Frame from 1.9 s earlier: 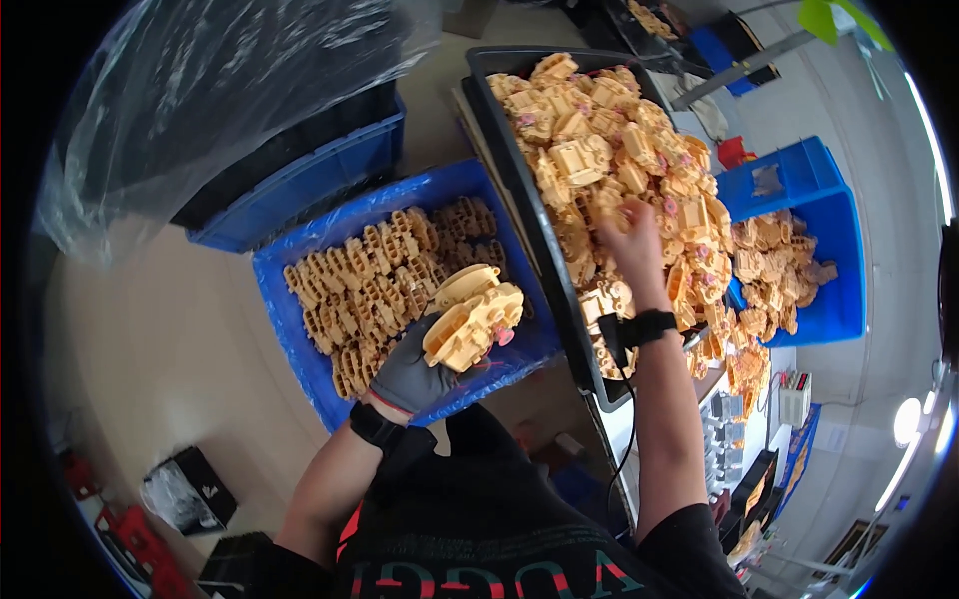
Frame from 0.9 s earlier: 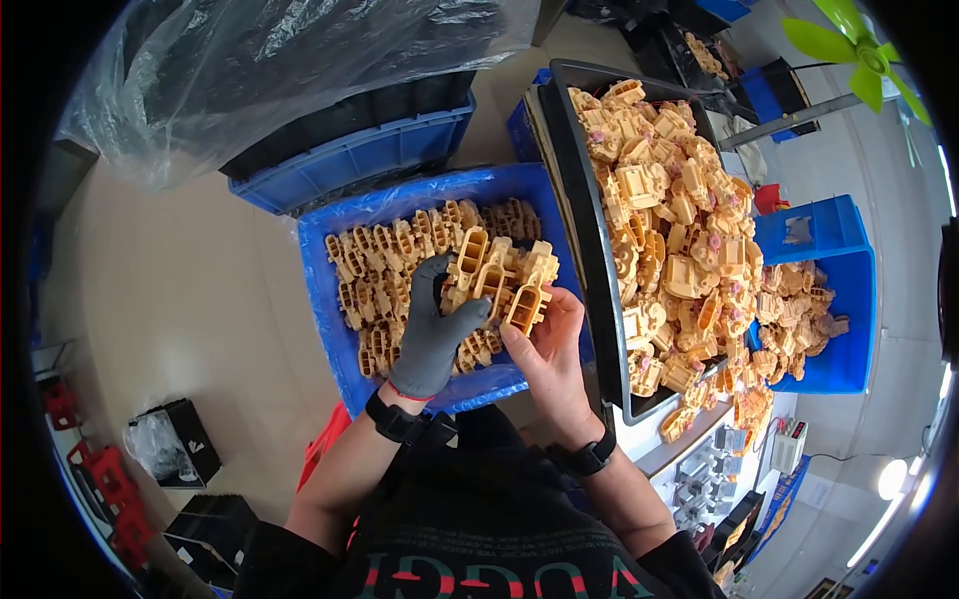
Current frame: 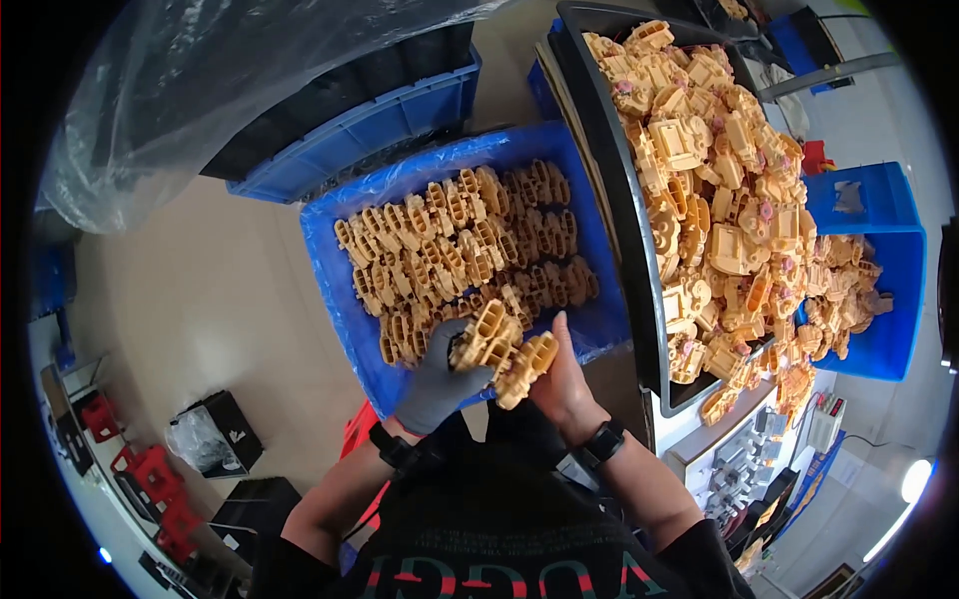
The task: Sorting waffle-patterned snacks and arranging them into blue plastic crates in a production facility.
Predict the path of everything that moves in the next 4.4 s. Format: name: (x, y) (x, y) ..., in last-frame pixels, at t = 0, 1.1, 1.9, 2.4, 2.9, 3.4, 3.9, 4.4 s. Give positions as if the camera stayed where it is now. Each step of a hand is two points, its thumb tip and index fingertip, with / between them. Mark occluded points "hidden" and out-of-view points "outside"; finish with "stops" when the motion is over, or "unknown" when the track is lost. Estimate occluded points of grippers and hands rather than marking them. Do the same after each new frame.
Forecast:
pair of tan plastic housings: (487, 338) (518, 180) (500, 182) hidden hidden hidden hidden hidden
tan plastic housing: (526, 370) (534, 186) (523, 176) hidden hidden hidden hidden hidden
tan plastic housing with red wire: (646, 157) (646, 157) (646, 157) (646, 157) (645, 159) (639, 140) (517, 309) (445, 313)
tan plastic housing: (679, 142) (679, 142) (679, 142) (679, 142) (664, 124) (723, 117) (563, 272) (516, 295)
left hand: (486, 369)/(470, 326) (526, 196)/(513, 170) (489, 225)/(490, 214) (540, 161)/(542, 129) (635, 170)/(640, 130) (625, 146)/(622, 112) (477, 275)/(510, 263) (396, 312)/(431, 296)
right hand: (556, 316)/(507, 327) (560, 179)/(553, 182) (525, 175)/(539, 161) (544, 232)/(541, 198) (680, 152)/(675, 108) (711, 140)/(721, 119) (575, 312)/(576, 264) (509, 330)/(522, 287)

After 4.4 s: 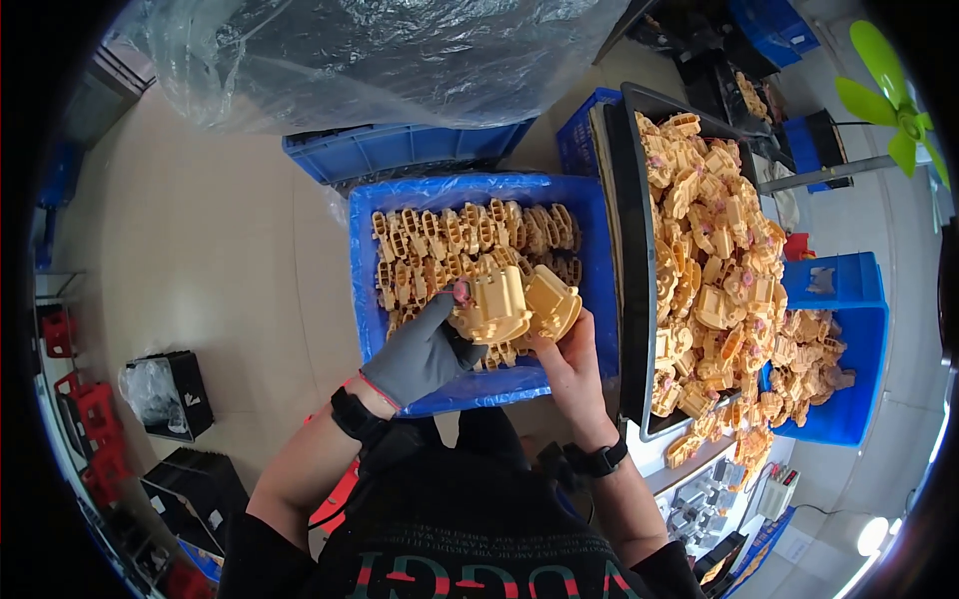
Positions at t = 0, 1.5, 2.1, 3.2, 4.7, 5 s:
tan plastic housing with red wire: (491, 304) (500, 314) (557, 223) (550, 236) hidden hidden
tan plastic housing: (550, 304) (524, 312) (582, 245) (571, 229) hidden hidden
left hand: (450, 292)/(477, 289) (480, 294)/(488, 323) (549, 246)/(553, 223) (520, 261)/(532, 240) (491, 306)/(499, 279) (604, 316)/(619, 285)
right hand: (538, 331)/(553, 300) (515, 339)/(535, 292) (569, 250)/(594, 243) (564, 253)/(580, 248) (536, 302)/(540, 293) (722, 358)/(733, 349)

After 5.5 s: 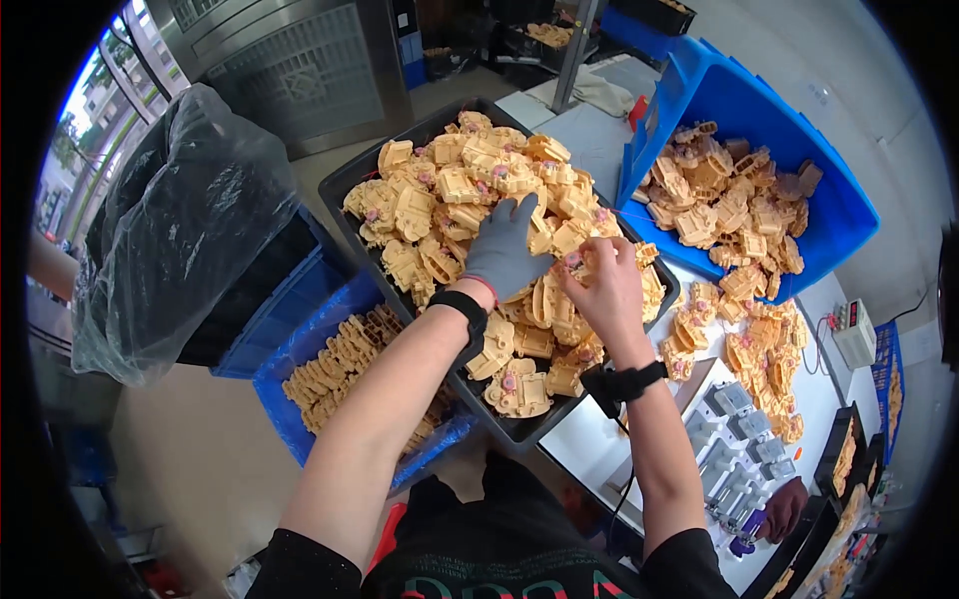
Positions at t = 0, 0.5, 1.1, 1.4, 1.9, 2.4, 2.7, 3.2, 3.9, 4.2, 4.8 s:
tan plastic housing: (530, 228) (434, 353) (329, 479) (304, 464) (305, 449) (330, 435) (328, 442) (362, 457) (342, 442) (331, 430) (319, 431)
tan plastic housing: (575, 252) (536, 307) (333, 441) (318, 432) (314, 438) (330, 427) (358, 417) (380, 484) (369, 457) (356, 432) (340, 424)
tan plastic housing: hidden hidden hidden hidden hidden hidden hidden hidden (593, 270) (468, 332) (359, 394)
left hand: (546, 255)/(528, 196) (425, 340)/(441, 313) (289, 448)/(334, 427) (277, 453)/(310, 427) (286, 440)/(309, 416) (308, 435)/(326, 407) (306, 439)/(334, 413) (364, 478)/(391, 459) (342, 466)/(366, 435) (340, 442)/(357, 408) (334, 439)/(329, 405)
right hand: (571, 273)/(590, 246) (551, 341)/(552, 313) (358, 480)/(356, 442) (341, 461)/(312, 413) (344, 466)/(309, 436) (348, 463)/(340, 429) (372, 432)/(369, 410) (372, 472)/(368, 452) (593, 286)/(600, 256) (483, 363)/(482, 313) (370, 418)/(367, 378)

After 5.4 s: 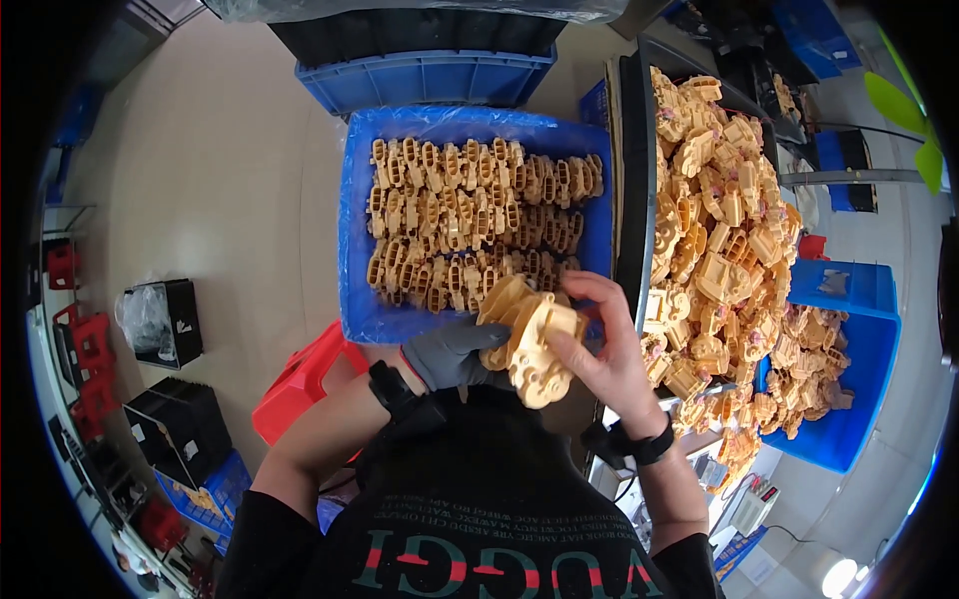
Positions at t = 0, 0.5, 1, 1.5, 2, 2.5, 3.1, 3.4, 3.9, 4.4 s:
tan plastic housing: (502, 311) (497, 279) (530, 229) (526, 225) (521, 223) hidden hidden hidden hidden hidden
tan plastic housing: (523, 329) (520, 284) (549, 230) (540, 229) (535, 225) hidden hidden hidden hidden hidden
tan plastic housing: (545, 350) (543, 292) (568, 233) (557, 235) (551, 224) (550, 211) (556, 217) hidden hidden hidden
tan plastic housing: hidden hidden (661, 234) (661, 234) (661, 234) (661, 234) (661, 234) (661, 234) (651, 250) (689, 244)
left hand: (513, 330)/(538, 315) (520, 294)/(497, 261) (537, 255)/(538, 240) (545, 241)/(512, 223) (506, 246)/(512, 210) (521, 233)/(514, 229) (525, 239)/(527, 230) (539, 230)/(549, 205) (635, 253)/(657, 212) (673, 269)/(703, 215)
right hand: (552, 336)/(569, 290) (536, 299)/(546, 283) (569, 241)/(573, 245) (557, 247)/(558, 240) (549, 233)/(555, 234) (551, 222)/(563, 215) (562, 235)/(569, 230) (551, 246)/(564, 232) (694, 295)/(720, 260) (756, 305)/(741, 288)

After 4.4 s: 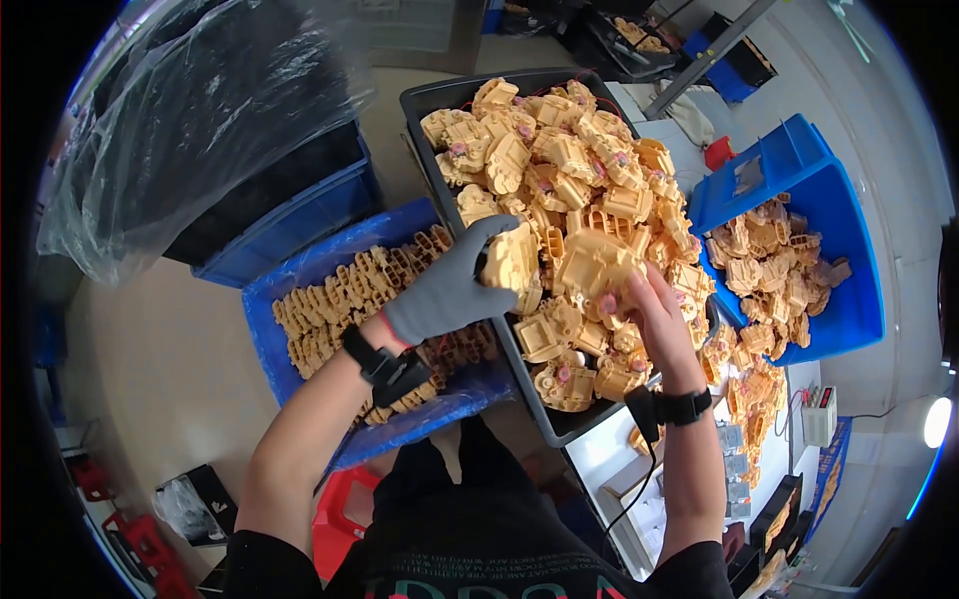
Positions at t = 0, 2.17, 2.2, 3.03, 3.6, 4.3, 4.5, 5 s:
tan plastic housing: (512, 264) (442, 310) (442, 308) (455, 293) (458, 292) (455, 292) (454, 289) hidden
tan plastic housing: (598, 271) (465, 322) (464, 320) (478, 297) (473, 290) (468, 287) (466, 281) hidden
left hand: (508, 298)/(514, 226) (428, 325)/(427, 304) (432, 324)/(431, 304) (433, 328)/(441, 306) (439, 324)/(450, 307) (436, 321)/(444, 303) (436, 322)/(445, 302) (422, 326)/(427, 305)
right hand: (631, 272)/(613, 261) (442, 333)/(456, 321) (444, 329)/(457, 319) (464, 309)/(476, 300) (459, 305)/(477, 284) (469, 309)/(482, 285) (469, 294)/(479, 275) (435, 308)/(455, 291)

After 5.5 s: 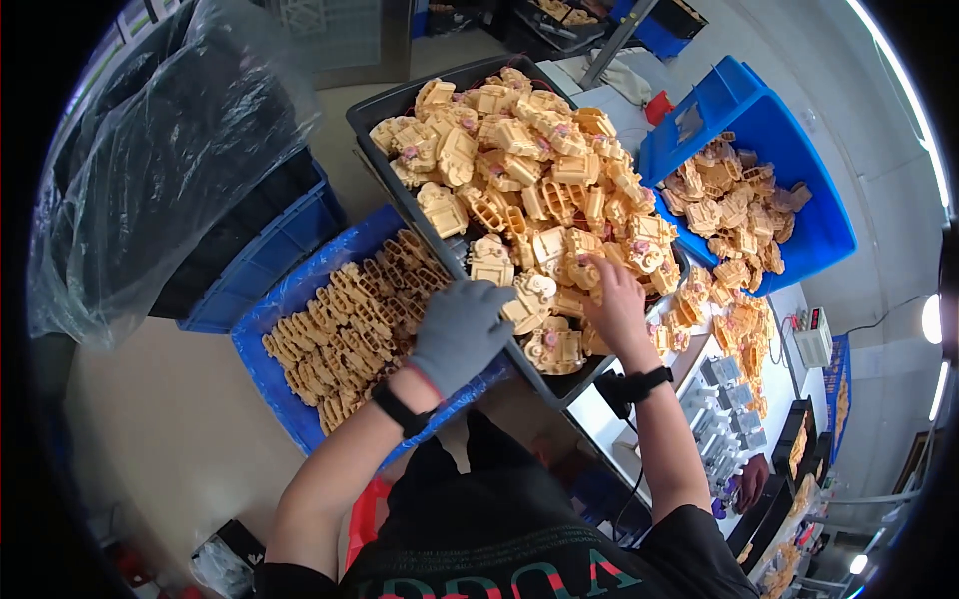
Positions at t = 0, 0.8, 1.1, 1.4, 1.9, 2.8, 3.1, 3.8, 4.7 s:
tan plastic housing with pink gear: (526, 301) (479, 346) (404, 414) (351, 447) (324, 432) (320, 466) (331, 449) (360, 406) (450, 346)
tan plastic housing: hidden (564, 252) (545, 296) (354, 420) (346, 420) (342, 474) (373, 440) (381, 395) (465, 335)
tan plastic housing with pink gear: (554, 346) (554, 346) (554, 346) (554, 346) (556, 338) (559, 326) (458, 380) (396, 398) (476, 322)
left hand: (506, 323)/(508, 296) (474, 359)/(475, 308) (380, 419)/(408, 377) (348, 444)/(357, 403) (344, 447)/(324, 400) (309, 476)/(330, 434) (354, 453)/(354, 407) (389, 424)/(350, 372) (467, 354)/(439, 346)
right hand: (589, 298)/(596, 259) (586, 274)/(582, 237) (573, 328)/(574, 273) (394, 438)/(382, 389) (371, 448)/(368, 408) (568, 349)/(567, 299) (466, 411)/(467, 320) (397, 422)/(415, 350) (467, 321)/(483, 320)

